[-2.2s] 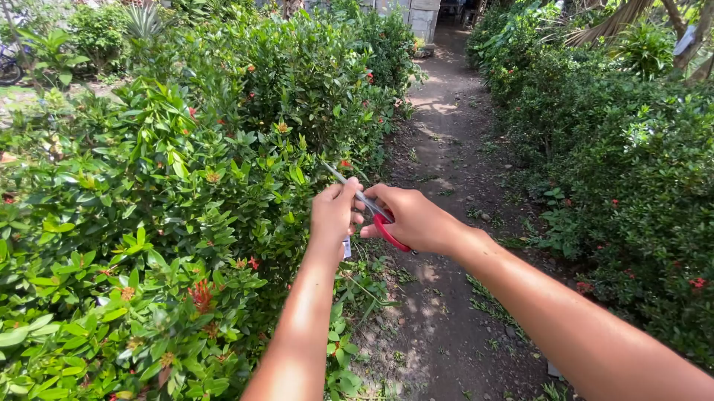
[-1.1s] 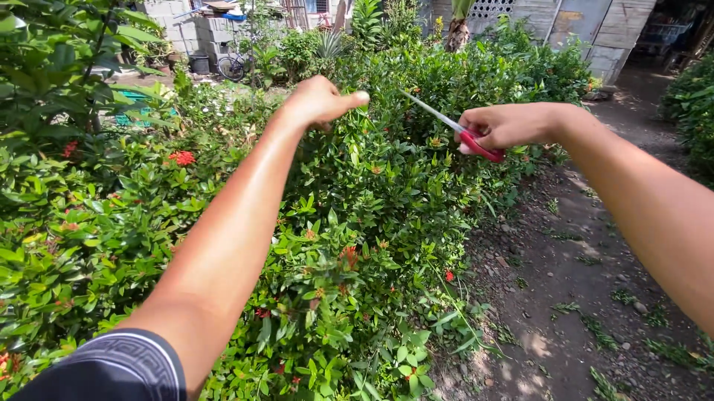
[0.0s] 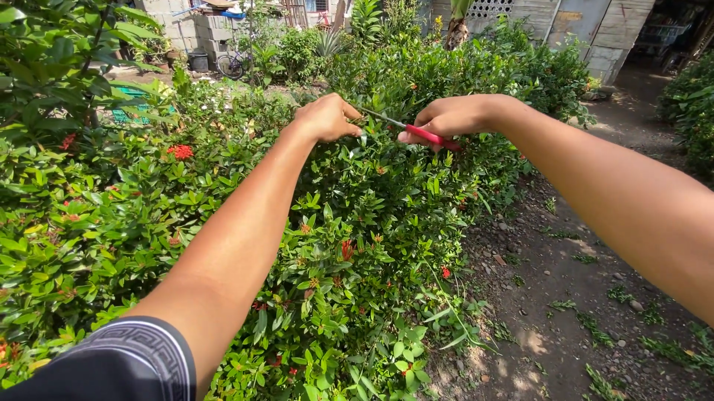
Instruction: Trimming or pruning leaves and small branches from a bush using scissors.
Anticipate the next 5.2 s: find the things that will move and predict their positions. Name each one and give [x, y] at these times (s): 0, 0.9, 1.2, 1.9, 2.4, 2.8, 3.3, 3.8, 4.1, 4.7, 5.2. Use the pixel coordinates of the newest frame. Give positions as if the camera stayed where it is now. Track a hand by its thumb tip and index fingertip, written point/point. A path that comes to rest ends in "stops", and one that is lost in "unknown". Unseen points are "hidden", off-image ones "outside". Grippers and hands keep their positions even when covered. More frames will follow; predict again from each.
red-handled scissors: [411, 129] [412, 133] [405, 132] [465, 88] [427, 123] [415, 121] [425, 130] [434, 127] [447, 123] [442, 119] [452, 124]
left hand: [362, 136]/[359, 118] [353, 137]/[356, 122] [364, 142]/[371, 133] [352, 143]/[359, 127] [351, 142]/[356, 130] [345, 142]/[353, 127] [334, 138]/[332, 113] [407, 124]/[398, 131] [399, 120]/[389, 130] [405, 135]/[409, 127] [404, 134]/[402, 122]
right hand: [401, 139]/[428, 150] [405, 153]/[433, 146] [399, 155]/[422, 146] [453, 121]/[477, 94] [434, 147]/[437, 135] [417, 142]/[420, 130] [420, 144]/[425, 149] [431, 134]/[425, 146] [434, 129]/[446, 144] [430, 130]/[446, 139] [440, 132]/[455, 146]

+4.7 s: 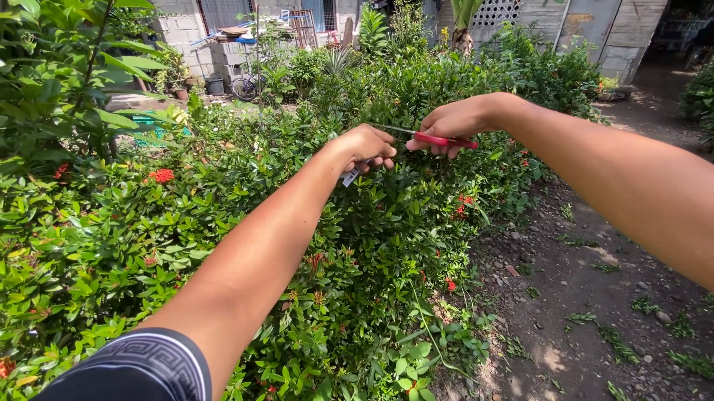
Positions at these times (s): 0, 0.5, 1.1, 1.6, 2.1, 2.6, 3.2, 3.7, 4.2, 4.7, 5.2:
red-handled scissors: [422, 136] [432, 140] [423, 145] [449, 136] [461, 153] [458, 180] [462, 213] [448, 211] [442, 246] [442, 249] [419, 237]
small white packet: [350, 176] [346, 173] [340, 173] [381, 177] [421, 180] [428, 216] hidden hidden hidden hidden [373, 284]
left hand: [391, 152]/[397, 143] [389, 151]/[389, 139] [385, 144]/[391, 137] [406, 109]/[407, 106] [457, 138]/[459, 146] [448, 165]/[455, 173] [421, 228]/[424, 235] [387, 232]/[386, 220] [388, 230]/[388, 222] [387, 228]/[388, 217] [385, 238]/[393, 231]
right hand: [410, 148]/[429, 155] [420, 148]/[437, 161] [419, 125]/[415, 149] [454, 113]/[433, 145] [468, 184]/[476, 162] [466, 206]/[466, 169] [463, 234]/[468, 210] [459, 231]/[451, 208] [439, 261]/[448, 244] [435, 268]/[441, 263] [413, 256]/[427, 242]

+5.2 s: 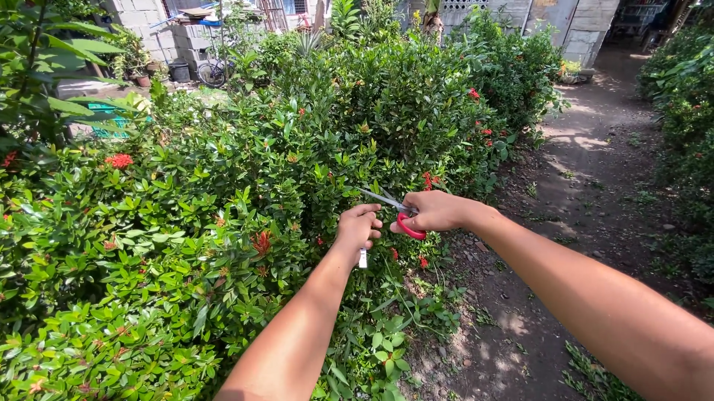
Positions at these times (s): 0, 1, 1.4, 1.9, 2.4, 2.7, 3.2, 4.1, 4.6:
red-handled scissors: [403, 211] [441, 248] [417, 237] [408, 235] [405, 235] [420, 235] [426, 233] [420, 232] [426, 232]
small white packet: [363, 258] hidden hidden hidden hidden hidden [396, 270] [398, 265] [398, 263]
left hand: [371, 215]/[379, 208] [382, 225]/[386, 210] [389, 228]/[389, 215] [382, 223]/[385, 219] [378, 222]/[374, 217] [382, 213]/[383, 208] [419, 216]/[417, 233] [417, 214]/[422, 220] [422, 213]/[423, 219]
right hand: [398, 228]/[411, 215] [425, 277]/[451, 259] [402, 254]/[427, 246] [391, 255]/[415, 246] [386, 245]/[407, 248] [405, 237]/[409, 247] [405, 247]/[419, 240] [417, 257]/[426, 249] [427, 255]/[428, 235]

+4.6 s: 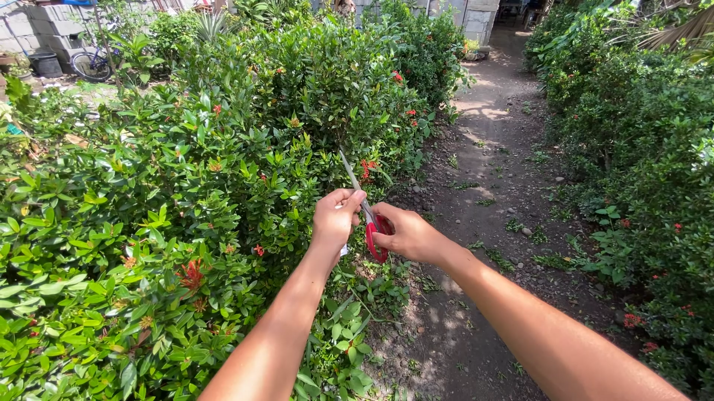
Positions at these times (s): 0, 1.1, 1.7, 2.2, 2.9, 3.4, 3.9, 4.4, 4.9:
red-handled scissors: [368, 213] [368, 213] [385, 205] [361, 196] [326, 161] [431, 164] [475, 228] [522, 213] [704, 253]
small white packet: [344, 250] [343, 253] [320, 233] [300, 233] [314, 237] [368, 255] [448, 265] [533, 276] [625, 287]
left hand: [362, 193]/[364, 200] [358, 195]/[362, 204] [326, 174]/[323, 164] [299, 175]/[270, 156] [312, 182]/[296, 162] [374, 195]/[371, 179] [474, 219]/[473, 229] [518, 204]/[520, 213] [704, 249]/[699, 257]
right hand: [372, 237]/[371, 216] [373, 237]/[375, 216] [383, 220]/[386, 214] [347, 214]/[371, 204] [327, 180]/[322, 174] [421, 168]/[420, 171] [478, 247]/[484, 231] [532, 240]/[535, 211] [701, 282]/outside

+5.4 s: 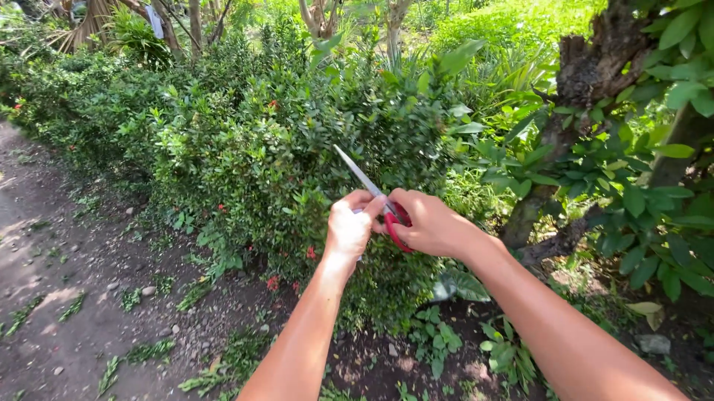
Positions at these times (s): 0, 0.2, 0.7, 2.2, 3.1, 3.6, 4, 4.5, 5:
red-handled scissors: [384, 203] [394, 193] [381, 150] [379, 150] [376, 149] [365, 147] [364, 158] [418, 163] [451, 148]
small white packet: [322, 255] [347, 231] [344, 194] hidden [327, 152] [327, 156] [325, 155] [342, 144] hidden
left hand: [383, 200]/[384, 203] [354, 168]/[361, 168] [357, 150]/[354, 134] [349, 142]/[351, 139] [341, 142]/[343, 139] [338, 148]/[339, 143] [339, 148]/[339, 144] [357, 134]/[355, 129] [452, 116]/[453, 93]
right hand: [389, 227]/[397, 213] [394, 213]/[402, 204] [383, 166]/[395, 151] [368, 156]/[384, 167] [379, 137]/[368, 150] [369, 131]/[352, 158] [350, 167]/[369, 179] [403, 169]/[395, 176] [483, 140]/[428, 144]

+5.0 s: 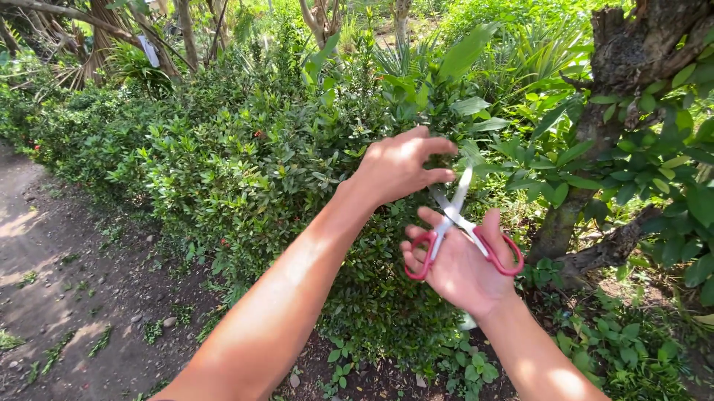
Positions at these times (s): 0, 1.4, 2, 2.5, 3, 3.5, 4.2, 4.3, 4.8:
red-handled scissors: [455, 221] [405, 239] [383, 248] [384, 244] [420, 274] [468, 321] [421, 293] [422, 291] [419, 264]
left hand: [453, 169]/[453, 135] [375, 149]/[370, 143] [397, 223]/[375, 233] [391, 209]/[370, 218] [404, 207]/[399, 229] [413, 252]/[410, 242] [417, 258]/[413, 245] [412, 250]/[408, 245] [411, 242]/[411, 239]
right hand: [501, 208]/[422, 215] [422, 217]/[369, 229] [360, 249]/[357, 244] [377, 271]/[388, 248] [425, 278]/[399, 275] [495, 317]/[441, 318] [420, 282]/[411, 296] [422, 282]/[410, 297] [433, 250]/[409, 268]

